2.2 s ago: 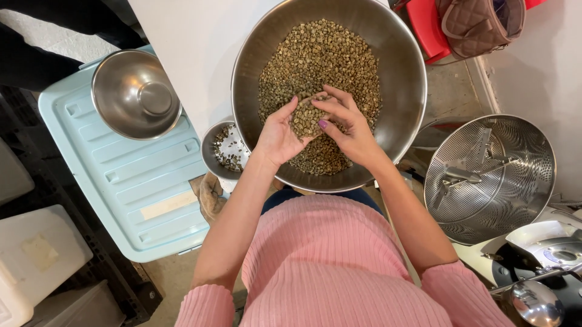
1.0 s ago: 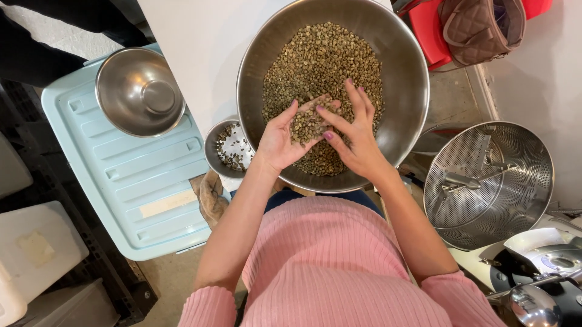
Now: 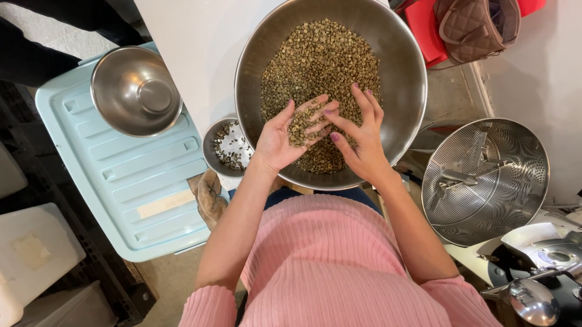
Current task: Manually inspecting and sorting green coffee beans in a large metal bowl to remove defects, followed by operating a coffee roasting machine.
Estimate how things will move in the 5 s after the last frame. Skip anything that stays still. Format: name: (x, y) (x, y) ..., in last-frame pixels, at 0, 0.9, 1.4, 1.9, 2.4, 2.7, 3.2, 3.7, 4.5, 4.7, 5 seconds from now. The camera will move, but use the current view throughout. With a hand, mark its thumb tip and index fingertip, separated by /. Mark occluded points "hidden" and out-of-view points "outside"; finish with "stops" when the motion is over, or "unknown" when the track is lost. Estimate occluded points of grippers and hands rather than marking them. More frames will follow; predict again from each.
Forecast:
handful of green coffee beans: (305, 125) (310, 130) (315, 145) (313, 139) (312, 138) (312, 142) (315, 132) (310, 127) hidden hidden hidden
left hand: (291, 99)/(326, 95) (298, 104)/(331, 104) (307, 113)/(337, 113) (299, 113)/(331, 111) (289, 111)/(328, 107) (291, 109)/(333, 103) (281, 108)/(330, 101) (276, 104)/(323, 96) (314, 97)/(313, 109) (313, 92)/(326, 102) (305, 100)/(328, 107)
right hand: (333, 132)/(324, 112) (310, 145)/(301, 134) (328, 138)/(320, 124) (326, 131)/(323, 123) (328, 150)/(318, 148) (323, 144)/(316, 133) (345, 128)/(339, 115) (353, 117)/(348, 104) (339, 93)/(350, 102) (342, 90)/(352, 100) (344, 91)/(350, 101)

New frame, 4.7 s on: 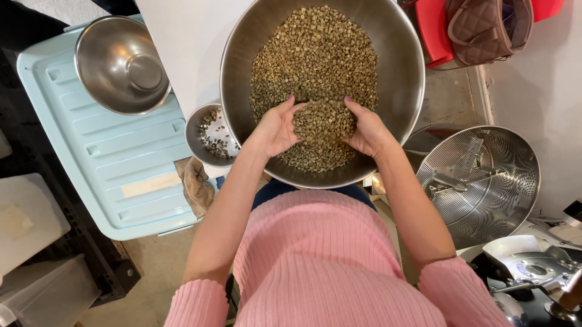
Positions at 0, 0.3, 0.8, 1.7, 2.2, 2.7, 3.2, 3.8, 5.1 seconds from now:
handful of green coffee beans: (323, 122) (323, 120) (324, 120) (339, 120) hidden hidden hidden hidden hidden
left hand: (301, 84)/(316, 96) (294, 92)/(319, 101) (289, 93)/(314, 102) (308, 115)/(317, 112) (301, 146)/(310, 132) (332, 267)/(334, 265) outside outside outside
right hand: (334, 85)/(345, 96) (336, 86)/(343, 96) (353, 96)/(329, 102) (375, 91)/(328, 96) (340, 136)/(336, 123) (346, 289)/(344, 279) outside outside outside

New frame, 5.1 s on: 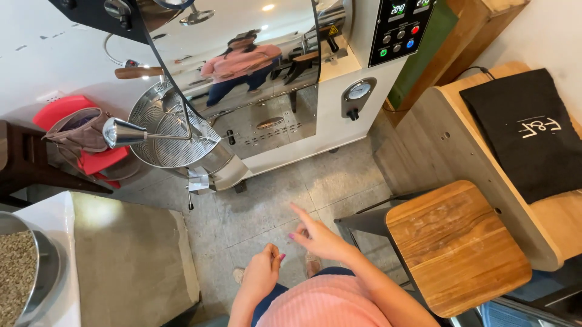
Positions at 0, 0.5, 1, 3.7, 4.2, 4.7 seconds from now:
left hand: (280, 254)/(276, 261) (283, 250)/(278, 260) (267, 252)/(263, 264) unknown
right hand: (290, 235)/(288, 204) (334, 187)/(362, 153) (320, 200)/(341, 164) unknown

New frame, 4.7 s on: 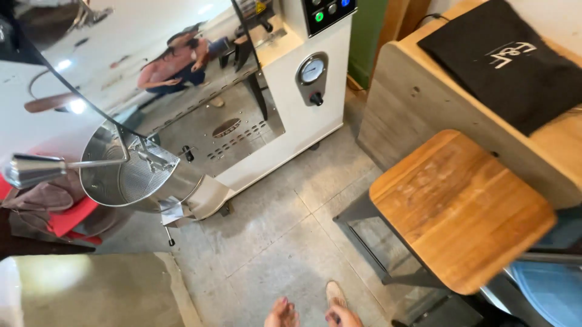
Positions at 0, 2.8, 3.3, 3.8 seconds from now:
right hand: (327, 304)/(326, 321) (317, 108)/(320, 113) (317, 107)/(325, 112) (300, 161)/(300, 159)

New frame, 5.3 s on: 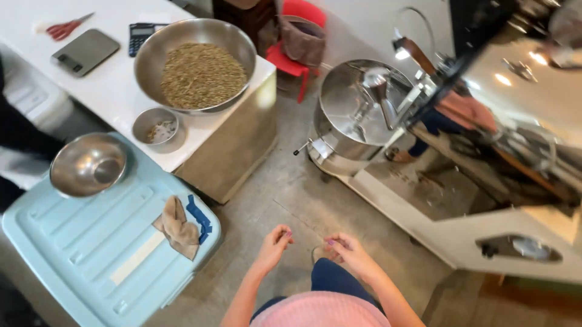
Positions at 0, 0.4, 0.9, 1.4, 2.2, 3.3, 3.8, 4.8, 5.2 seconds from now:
handful of green coffee beans: hidden hidden hidden hidden (200, 76) (199, 64) (196, 61) (193, 54) (207, 47)
left hand: (289, 232)/(291, 236) (242, 152)/(244, 154) (188, 90)/(182, 99) (174, 68)/(171, 85) (174, 58)/(180, 87) (175, 59)/(194, 62) (170, 56)/(191, 58) (161, 45)/(185, 47) (181, 51)/(188, 47)
right hand: (332, 243)/(325, 241) (304, 159)/(299, 158) (235, 64)/(233, 60) (214, 52)/(228, 64) (193, 44)/(214, 62) (204, 42)/(200, 53) (205, 37)/(198, 52) (209, 28)/(195, 50) (206, 28)/(192, 49)

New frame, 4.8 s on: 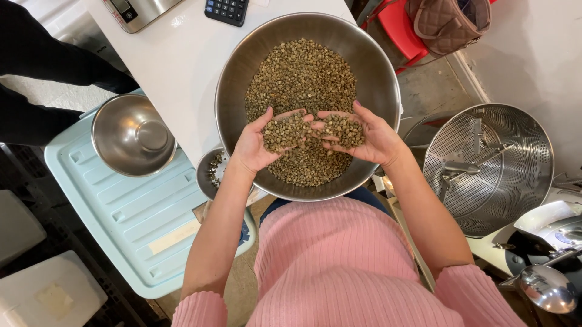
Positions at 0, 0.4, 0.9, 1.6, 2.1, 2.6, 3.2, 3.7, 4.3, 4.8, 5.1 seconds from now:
handful of green coffee beans: (315, 132) (339, 131) (342, 140) (332, 136) (333, 136) hidden hidden hidden hidden hidden hidden
single defective coffee bean: hidden hidden hidden (313, 118) (304, 118) (274, 137) hidden hidden hidden hidden hidden
left hand: (273, 105)/(305, 109) (298, 120)/(309, 108) (340, 130)/(339, 125) (312, 118)/(312, 113) (306, 117)/(309, 114) (277, 141)/(275, 135) (214, 174)/(218, 165) (282, 130)/(272, 127) (290, 124)/(284, 132) (290, 124)/(279, 135) (286, 126)/(275, 137)
right hand: (356, 100)/(317, 115) (353, 102)/(315, 115) (355, 106)/(317, 119) (356, 100)/(311, 120) (360, 100)/(314, 120) (333, 126)/(323, 117) (343, 120)/(334, 118) (341, 132)/(332, 122) (317, 123)/(319, 123) (315, 120)/(316, 123) (327, 122)/(319, 125)

